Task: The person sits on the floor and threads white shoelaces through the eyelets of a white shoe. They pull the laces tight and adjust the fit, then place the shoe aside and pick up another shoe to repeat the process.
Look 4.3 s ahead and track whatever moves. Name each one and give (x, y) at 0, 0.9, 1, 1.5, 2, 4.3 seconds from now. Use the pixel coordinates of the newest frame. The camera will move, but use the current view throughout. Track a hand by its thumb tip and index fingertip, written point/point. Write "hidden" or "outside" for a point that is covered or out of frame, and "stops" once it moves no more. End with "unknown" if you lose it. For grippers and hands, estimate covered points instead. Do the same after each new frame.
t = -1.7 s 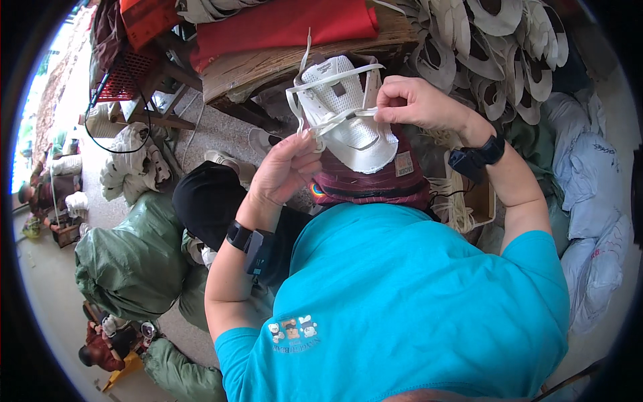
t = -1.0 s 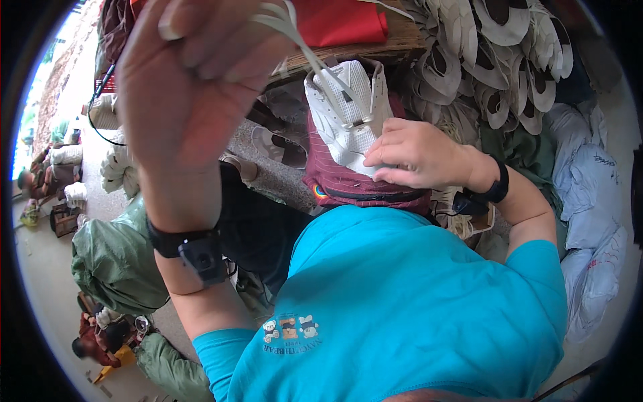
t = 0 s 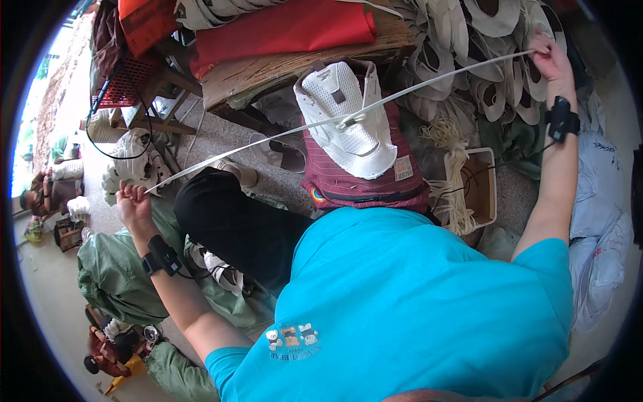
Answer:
white flat shoelace: (344, 118) (351, 120) (350, 119) (349, 121) (349, 119) (339, 49)
left hand: (121, 183)/(124, 177) (324, 124)/(334, 135) (325, 125)/(334, 138) (327, 122)/(321, 128) (315, 124)/(318, 106) (333, 61)/(352, 69)
right hand: (539, 35)/(532, 26) (377, 105)/(377, 117) (375, 106)/(379, 115) (372, 112)/(376, 104) (382, 108)/(375, 94) unknown

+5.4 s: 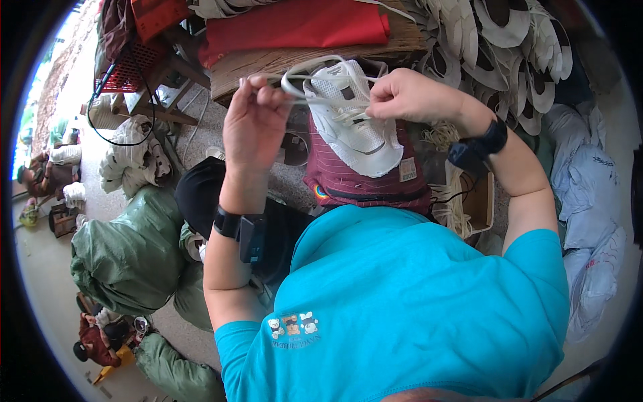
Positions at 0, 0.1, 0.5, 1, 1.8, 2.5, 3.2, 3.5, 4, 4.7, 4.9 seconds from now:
white flat shoelace: (330, 98) (325, 101) (344, 96) (352, 105) (354, 112) (355, 113) (354, 112) (353, 113) (348, 113) (337, 114) (334, 115)
left hand: (241, 81)/(261, 83) (221, 89)/(235, 91) (123, 105)/(133, 101) (120, 151)/(124, 142) (322, 119)/(334, 132) (325, 115)/(316, 109) (331, 105)/(325, 107) (331, 109)/(328, 105) (325, 107)/(321, 104) (305, 100)/(317, 102) (308, 106)/(317, 100)
right hand: (372, 113)/(381, 114) (370, 106)/(376, 111) outside (531, 27)/(528, 22) (388, 102)/(383, 108) (383, 104)/(384, 92) (368, 91)/(376, 95) (368, 88)/(377, 93) (366, 81)/(363, 77) (354, 93)/(349, 82) (348, 93)/(339, 78)

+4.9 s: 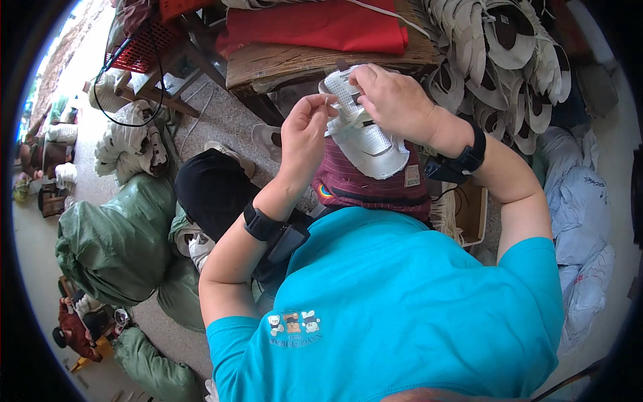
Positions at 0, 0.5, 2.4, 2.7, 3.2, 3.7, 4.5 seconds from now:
white flat shoelace: (349, 116) (358, 113) (367, 106) (365, 108) (369, 104) (363, 105) (370, 102)
left hand: (324, 104)/(332, 100) (329, 112)/(328, 106) (336, 84)/(347, 87) (204, 79)/(217, 92) (154, 103)/(170, 105) (177, 97)/(198, 91) (148, 108)/(166, 94)
right hand: (364, 96)/(358, 81) (337, 73)/(328, 63) (404, 58)/(406, 56) (449, 36)/(452, 38) (530, 41)/(529, 43) (396, 110)/(394, 103) (535, 38)/(528, 24)

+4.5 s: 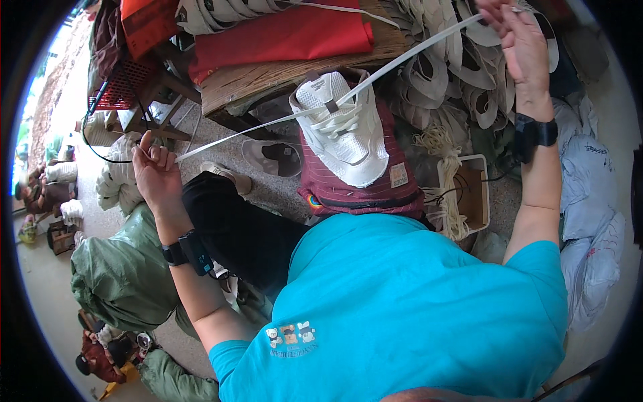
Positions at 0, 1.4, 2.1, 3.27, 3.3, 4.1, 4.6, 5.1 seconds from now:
left hand: (134, 148)/(148, 132) (278, 107)/(278, 131) (279, 127)/(290, 141) (221, 140)/(220, 128) (231, 133)/(230, 121) (307, 122)/(295, 102) (310, 116)/(309, 97) (308, 118)/(304, 108)
right hand: (507, 8)/outside (352, 106)/(358, 105) (364, 87)/(367, 97) (410, 89)/(404, 79) (400, 90)/(394, 83) (369, 98)/(357, 83) (374, 98)/(368, 84) (357, 99)/(367, 97)

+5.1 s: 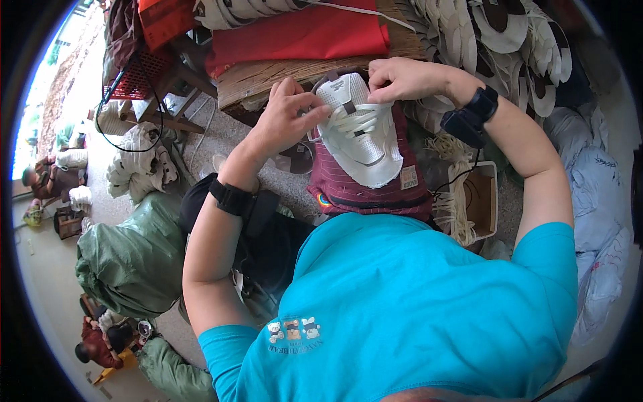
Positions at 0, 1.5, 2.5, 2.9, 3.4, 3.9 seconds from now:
left hand: (323, 117)/(319, 107) (255, 87)/(264, 100) (312, 118)/(315, 129) (322, 115)/(315, 114) (324, 107)/(318, 106) (285, 99)/(294, 108)
right hand: (372, 100)/(382, 99) (410, 46)/(401, 35) (381, 95)/(373, 79) (382, 91)/(372, 85) (375, 88)/(383, 91) (350, 59)/(350, 61)

